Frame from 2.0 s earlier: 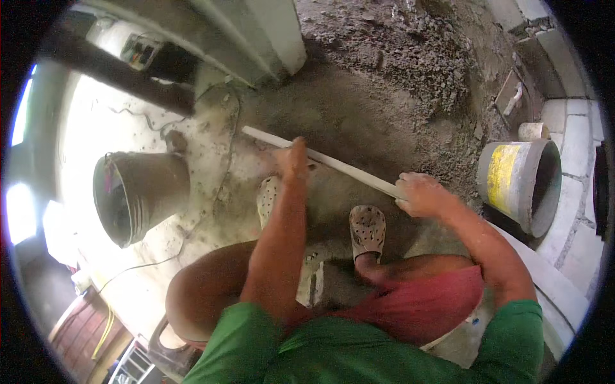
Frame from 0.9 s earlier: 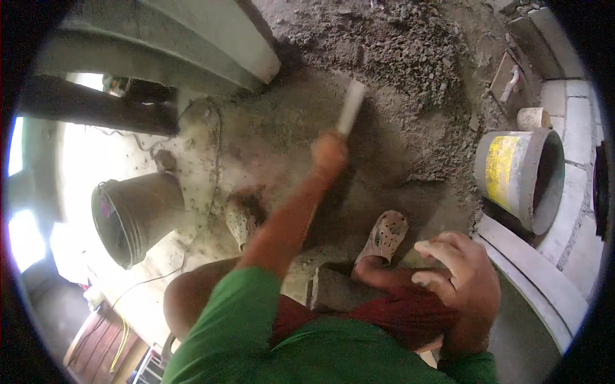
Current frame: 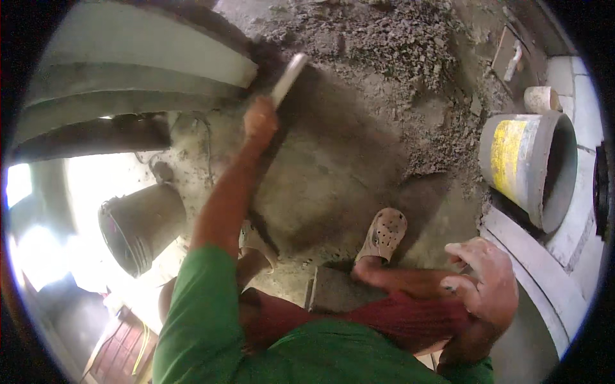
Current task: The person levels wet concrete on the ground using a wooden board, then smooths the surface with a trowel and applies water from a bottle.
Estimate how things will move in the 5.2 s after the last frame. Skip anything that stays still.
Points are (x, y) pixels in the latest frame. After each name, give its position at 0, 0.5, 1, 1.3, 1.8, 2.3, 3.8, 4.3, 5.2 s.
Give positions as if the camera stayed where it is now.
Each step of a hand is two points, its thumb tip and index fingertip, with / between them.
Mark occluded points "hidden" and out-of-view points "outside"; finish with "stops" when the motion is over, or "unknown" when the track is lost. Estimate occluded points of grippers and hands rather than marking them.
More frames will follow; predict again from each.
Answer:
long wooden board: (263, 120) (292, 165) (220, 156) (266, 142) (250, 132) (247, 132) (276, 181) (263, 185) (235, 138)
left hand: (270, 115)/(268, 104) (314, 155)/(317, 145) (232, 143)/(228, 134) (271, 144)/(267, 130) (254, 139)/(253, 124) (251, 138)/(239, 130) (283, 189)/(274, 186) (269, 188)/(263, 188) (237, 154)/(232, 136)
right hand: (441, 289)/(455, 250) (445, 283)/(460, 243) (432, 280)/(448, 243) (430, 277)/(446, 239) (436, 304)/(457, 265) (429, 301)/(446, 258) (409, 292)/(421, 254) (416, 290)/(426, 258) (413, 288)/(425, 251)

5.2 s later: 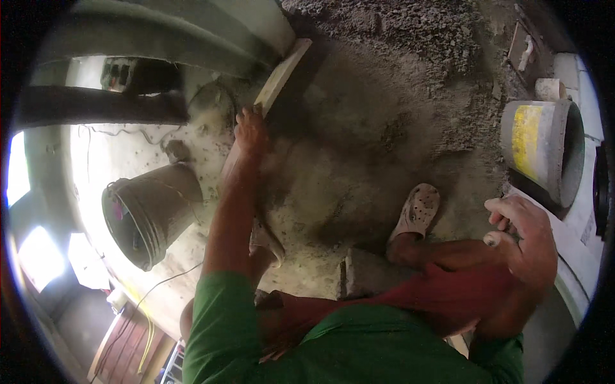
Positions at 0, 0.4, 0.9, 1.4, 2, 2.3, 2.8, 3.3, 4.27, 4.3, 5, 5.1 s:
long wooden board: (258, 110) (289, 123) (310, 126) (332, 137) (326, 138) (303, 125) (310, 129) (310, 118) (318, 113) (317, 112) (380, 145) (349, 131)
left hand: (260, 127)/(254, 109) (290, 134)/(285, 121) (312, 125)/(304, 125) (334, 143)/(327, 135) (331, 152)/(321, 144) (305, 137)/(302, 128) (327, 123)/(310, 122) (318, 110)/(308, 105) (318, 104)/(310, 102) (323, 106)/(315, 104) (390, 145)/(380, 136) (361, 131)/(346, 124)
right hand: (490, 241)/(495, 205) (491, 229)/(495, 198) (502, 242)/(508, 210) (519, 237)/(522, 207) (528, 235)/(528, 212) (517, 244)/(520, 224) (515, 270)/(522, 241) (518, 251)/(522, 225) (512, 258)/(518, 235) (513, 258)/(518, 235) (523, 259)/(526, 237) (527, 261)/(531, 240)

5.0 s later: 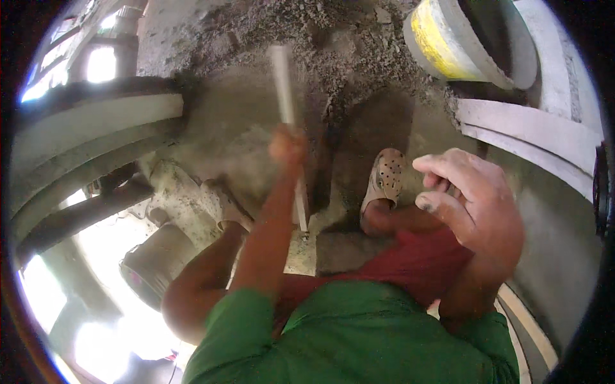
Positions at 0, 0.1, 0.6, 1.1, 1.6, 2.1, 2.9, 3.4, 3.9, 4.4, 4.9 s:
long wooden board: (292, 137) (263, 139) (301, 108) (322, 88) (452, 169) (440, 159) (449, 180) (450, 169) (455, 168) (438, 167) (423, 166)
left hand: (300, 132)/(288, 129) (273, 134)/(259, 135) (310, 113)/(295, 108) (335, 84)/(309, 72) (228, 196)/(223, 165) (196, 239)/(186, 211) (203, 234)/(194, 204) (201, 239)/(187, 212) (209, 223)/(198, 213) (218, 242)/(200, 216) (251, 255)/(209, 212)
right hand: (425, 200)/(428, 167) (438, 200)/(442, 167) (520, 125)/(506, 116) (320, 125)/(336, 97) (454, 191)/(459, 179) (441, 172)/(447, 166) (446, 187)/(454, 185) (442, 155)/(455, 156) (450, 157)/(461, 157) (435, 158)/(444, 155) (416, 158)/(426, 154)

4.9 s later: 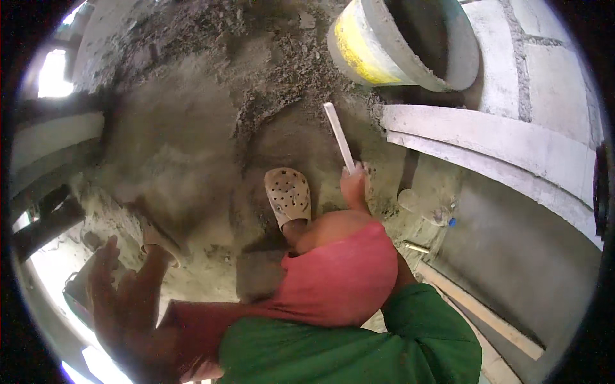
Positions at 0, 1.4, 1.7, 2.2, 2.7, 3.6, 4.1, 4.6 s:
long wooden board: (354, 178) (344, 165) (329, 143) (334, 149) (339, 117) (306, 100) (183, 84) (208, 172)
left hand: (141, 283)/(108, 240) (151, 277)/(127, 246) (139, 273)/(115, 250) (138, 272)/(128, 242) (129, 266)/(124, 252) (132, 284)/(122, 260) (136, 235)/(128, 204) (220, 190)/(207, 177)
right hand: (346, 170)/(356, 165) (333, 164)/(339, 154) (321, 144)/(330, 131) (323, 148)/(332, 139) (330, 113)/(342, 108) (299, 99)/(310, 89) (161, 70)/(189, 60) (200, 160)/(210, 160)

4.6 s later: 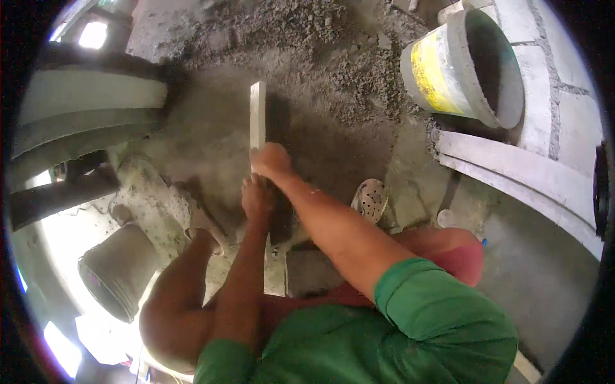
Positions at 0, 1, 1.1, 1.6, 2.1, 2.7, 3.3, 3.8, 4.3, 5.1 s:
long wooden board: (259, 168) (281, 152) (306, 155) (273, 161) (348, 171) (360, 185) (318, 167) (308, 174) (354, 177) (348, 194)
left hand: (269, 188)/(256, 173) (291, 168)/(283, 154) (311, 172)/(304, 158) (285, 172)/(277, 161) (340, 192)/(336, 178) (326, 216)/(329, 203) (289, 216)/(287, 204) (279, 223)/(276, 214) (316, 206)/(319, 197) (305, 218)/(309, 211)
right hand: (253, 155)/(261, 156) (275, 133)/(286, 134) (303, 135)/(314, 140) (269, 140)/(278, 142) (359, 145)/(367, 157) (385, 161)/(392, 167) (329, 143)/(337, 148) (322, 149)/(328, 153) (378, 152)/(382, 157) (369, 174)/(377, 182)

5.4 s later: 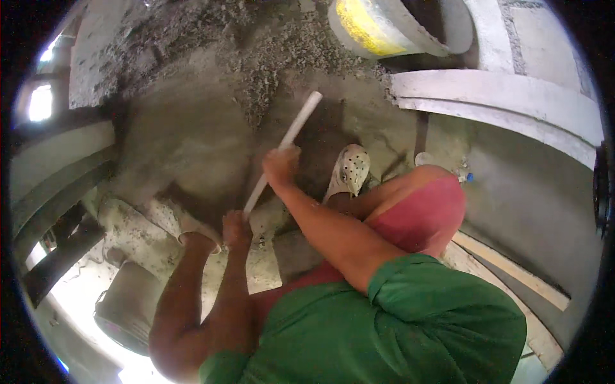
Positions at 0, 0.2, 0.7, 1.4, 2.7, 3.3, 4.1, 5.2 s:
long wooden board: (268, 173) (273, 163) (245, 160) (195, 191) (265, 160) (263, 156) (254, 149) (244, 145)
left hand: (246, 219)/(242, 212) (254, 211)/(249, 203) (244, 220)/(238, 212) (236, 211)/(222, 210) (231, 203)/(229, 190) (235, 198)/(230, 189) (268, 197)/(260, 191) (219, 175)/(213, 168)
right hand: (276, 151)/(284, 151) (282, 135)/(288, 137) (242, 137)/(252, 130) (185, 188)/(188, 181) (278, 138)/(283, 150) (265, 132)/(271, 139) (247, 125)/(256, 127) (272, 111)/(272, 120)

